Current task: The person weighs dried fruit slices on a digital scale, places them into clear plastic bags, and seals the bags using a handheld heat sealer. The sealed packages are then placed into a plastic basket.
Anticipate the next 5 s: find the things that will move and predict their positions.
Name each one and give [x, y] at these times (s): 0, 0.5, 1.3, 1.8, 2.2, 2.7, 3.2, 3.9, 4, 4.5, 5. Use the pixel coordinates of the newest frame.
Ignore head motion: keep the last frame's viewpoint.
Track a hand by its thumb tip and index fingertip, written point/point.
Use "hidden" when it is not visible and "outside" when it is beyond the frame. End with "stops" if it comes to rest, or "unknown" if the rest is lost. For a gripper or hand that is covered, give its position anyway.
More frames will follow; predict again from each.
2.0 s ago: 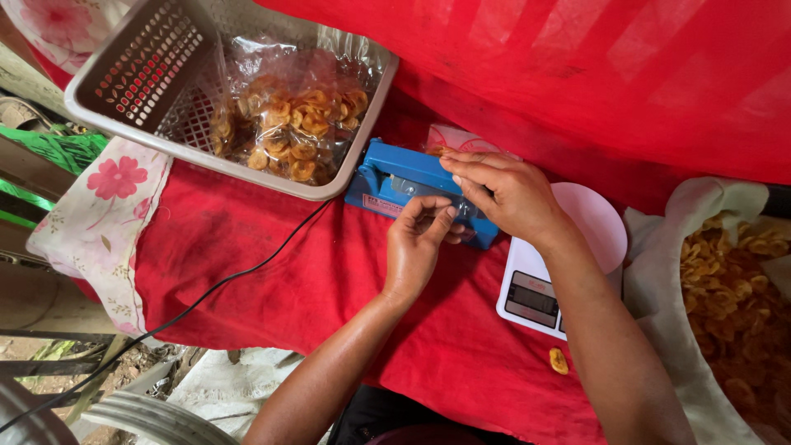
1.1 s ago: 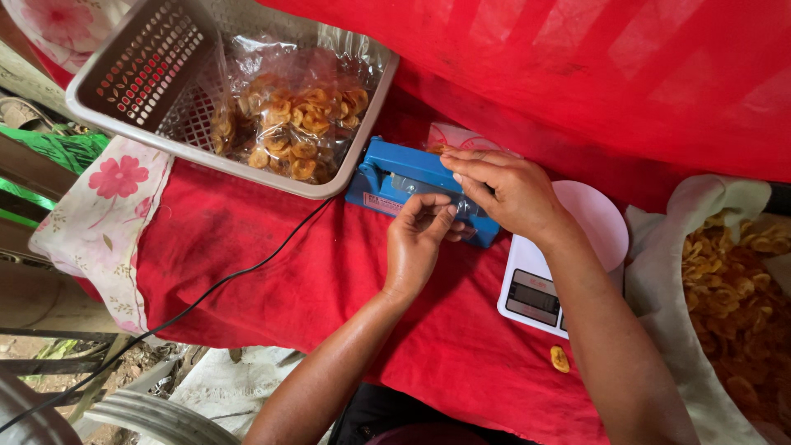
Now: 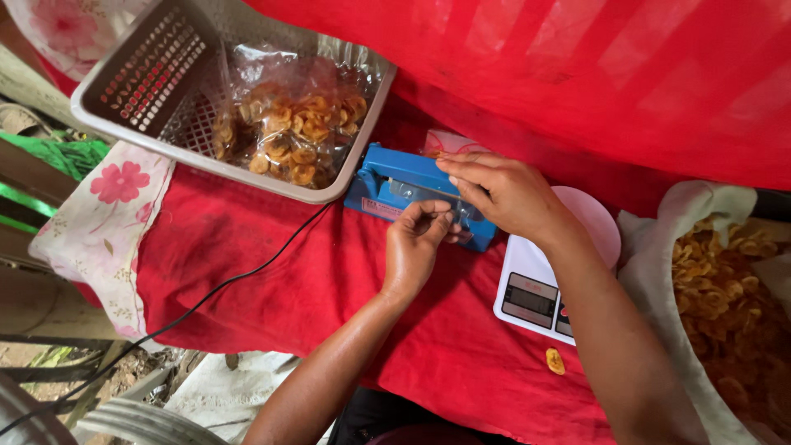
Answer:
clear bag full of banana chips: [455, 214] [458, 203] [587, 206] [556, 205] [590, 193] [296, 63] [244, 77] stops
small clear plastic bag: hidden hidden hidden hidden hidden hidden hidden [502, 188] [502, 187] [542, 170] [560, 191]
left hand: [446, 214]/[448, 209] [450, 210]/[455, 196] [597, 211]/[545, 161] [563, 198]/[552, 193] [555, 196]/[543, 181] [556, 210]/[552, 198] [549, 222]/[555, 214] [575, 252]/[591, 244] [576, 257]/[594, 249] [572, 238]/[572, 229] [564, 216]/[566, 220]
right hand: [456, 185]/[443, 163] [541, 171]/[549, 129] [614, 188]/[637, 164] [570, 189]/[569, 194] [614, 172]/[624, 165] outside [698, 182]/[700, 179] [515, 193]/[509, 183] [513, 188]/[506, 178] [578, 153]/[580, 152] [617, 219]/[614, 216]

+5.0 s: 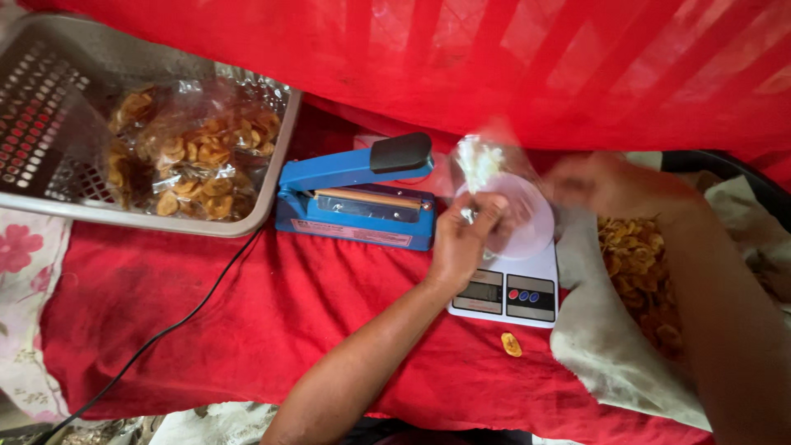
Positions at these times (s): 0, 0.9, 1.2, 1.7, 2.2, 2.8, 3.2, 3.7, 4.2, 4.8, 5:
small clear plastic bag: [492, 179] [527, 220] [522, 202] [529, 201] [554, 194] [572, 200] [568, 212] [557, 216] [573, 194] [564, 196] [561, 193]
banana chip: hidden hidden hidden hidden hidden hidden [696, 194] [565, 215] [542, 224] [527, 228] [524, 231]
left hand: [500, 203]/[503, 206] [507, 191]/[500, 189] [524, 215]/[511, 221] [521, 217]/[514, 205] [542, 227]/[541, 212] [558, 235]/[546, 217] [557, 244]/[545, 217] [553, 243]/[533, 222] [543, 242]/[545, 212] [550, 244]/[551, 224] [549, 243]/[539, 226]
right hand: [549, 197]/[547, 194] [533, 202]/[528, 194] [542, 175]/[534, 157] [549, 201]/[554, 194] [660, 164]/[655, 143] [626, 253]/[623, 249] [714, 200]/[709, 185] [594, 219]/[589, 209] [622, 186]/[620, 175] [644, 174]/[643, 174] [614, 225]/[616, 206]

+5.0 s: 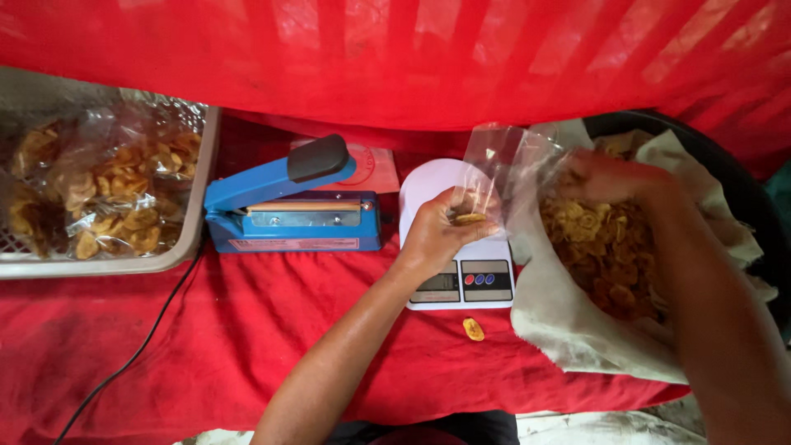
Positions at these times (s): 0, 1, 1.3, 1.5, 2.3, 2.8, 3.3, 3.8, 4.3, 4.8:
small clear plastic bag: [497, 177] [494, 179] [495, 179] [495, 178] [495, 178] [493, 181] [496, 195] [497, 187] [495, 181] [505, 177]
banana chip: hidden hidden [620, 255] [615, 205] [542, 127] [521, 116] [536, 121] [540, 149] [493, 200] [492, 211]
left hand: [494, 227]/[483, 212] [492, 230]/[487, 211] [488, 228]/[485, 211] [489, 227]/[482, 211] [494, 225]/[486, 205] [489, 217]/[488, 202] [485, 222]/[482, 216] [486, 222]/[483, 211] [493, 219]/[490, 197] [486, 225]/[491, 197]
right hand: [557, 199]/[558, 179] [612, 286]/[604, 272] [616, 249]/[612, 238] [612, 197]/[608, 190] [564, 134]/[569, 109] [535, 126]/[543, 100] [555, 129]/[561, 104] [558, 159]/[572, 141] [534, 185]/[528, 164] [587, 170]/[585, 167]

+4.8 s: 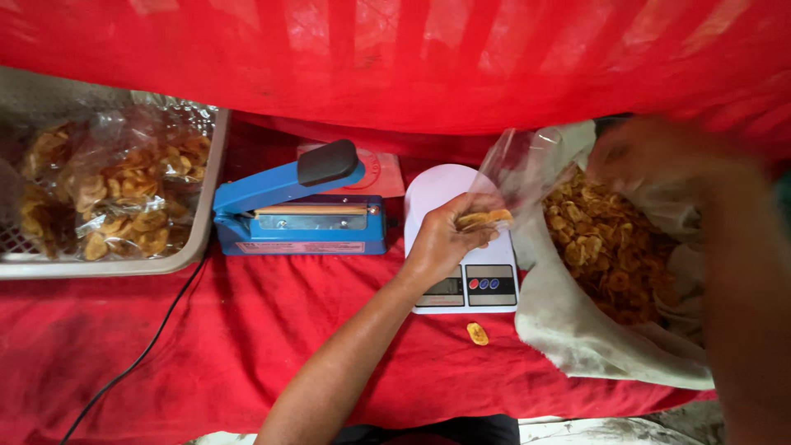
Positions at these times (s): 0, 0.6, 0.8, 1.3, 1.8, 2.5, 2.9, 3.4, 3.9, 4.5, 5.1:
banana chip: hidden [599, 199] [604, 187] [544, 142] [489, 212] [486, 215] [487, 215] hidden hidden hidden hidden
right hand: [591, 177]/[589, 174] [596, 190]/[590, 188] [603, 175]/[598, 174] [576, 149]/[571, 124] [532, 195]/[521, 176] [567, 233]/[569, 208] [594, 220]/[588, 187] [603, 239]/[601, 187] [592, 198]/[590, 172] [605, 200]/[602, 185] [587, 200]/[588, 187]

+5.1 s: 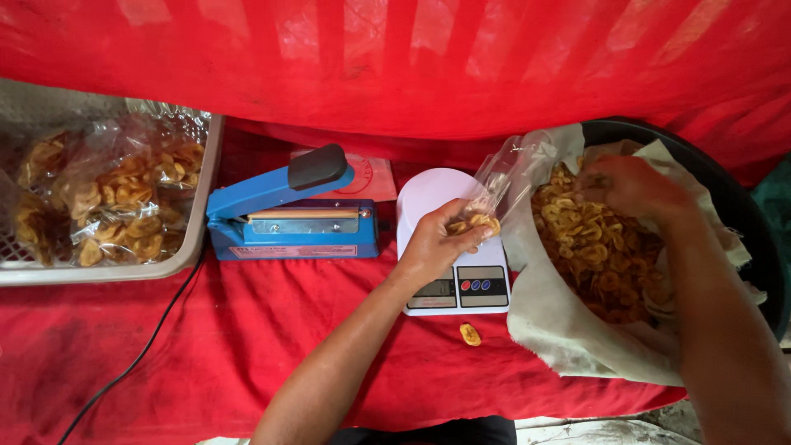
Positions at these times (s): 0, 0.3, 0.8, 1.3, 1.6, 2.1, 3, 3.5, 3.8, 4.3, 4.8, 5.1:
small clear plastic bag: [498, 187] [500, 187] [500, 191] [504, 196] [505, 192] [495, 182] [472, 161] [474, 164] [475, 167] [483, 166] stops
oval banana chip: [470, 335] [470, 335] [470, 335] [470, 335] [470, 335] [470, 335] [470, 335] [470, 335] [470, 335] [470, 335] [480, 285] [487, 253]
round banana chip: hidden hidden [587, 173] [522, 168] [491, 338] [491, 338] [491, 338] [491, 338] [491, 338] [491, 338] [491, 338] [498, 341]
banana chip: hidden hidden hidden hidden [498, 245] [478, 278] [481, 267] [481, 286] [482, 291] hidden hidden hidden
banana chip: hidden hidden hidden hidden [495, 258] [511, 351] stops
left hand: [487, 231]/[488, 213] [490, 233]/[489, 217] [489, 234]/[491, 217] [493, 241]/[494, 223] [490, 241]/[492, 220] [489, 228]/[489, 209] [470, 206]/[468, 192] [471, 208]/[469, 192] [472, 211]/[471, 195] [476, 213]/[475, 197] stops
right hand: [578, 200]/[579, 187] [562, 219]/[560, 200] [601, 167]/[591, 166] [539, 165]/[531, 145] [531, 168]/[525, 151] [615, 177]/[603, 170] [497, 270]/[505, 263] [489, 279]/[471, 277] [493, 286]/[485, 285] [529, 310]/[525, 302] [491, 337]/[493, 332] [488, 333]/[493, 338]

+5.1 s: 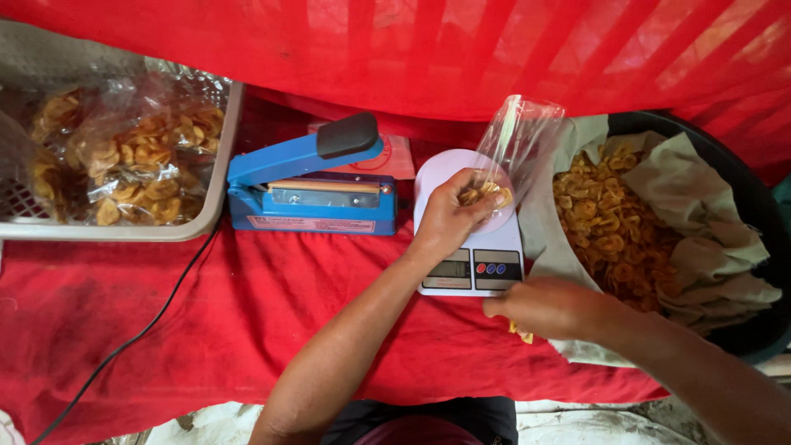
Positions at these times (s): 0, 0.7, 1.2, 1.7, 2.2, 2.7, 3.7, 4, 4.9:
small clear plastic bag: [509, 152] [512, 165] [518, 175] [521, 177] [512, 166] [514, 167] [512, 167] [508, 169] [499, 186]
oval banana chip: [512, 235] [552, 116] [561, 119] [552, 128] [550, 150] [580, 128] [537, 176] [521, 179] [569, 148]
round banana chip: [513, 326] [556, 113] [564, 116] [556, 128] [552, 149] [584, 126] [540, 176] [524, 178] [573, 145]
left hand: [497, 199]/[499, 183] [507, 215]/[504, 190] [501, 225]/[509, 196] [503, 227]/[508, 197] [494, 209]/[497, 188] [494, 207]/[496, 188] [497, 206]/[502, 187] [500, 209]/[504, 189] [488, 193]/[485, 189]
right hand: [502, 319]/[505, 323] [572, 121]/[578, 99] [578, 125]/[579, 106] [561, 138]/[571, 120] [565, 155]/[569, 139] [589, 129]/[613, 116] [552, 188]/[547, 170] [538, 191]/[532, 175] [579, 160]/[586, 139]

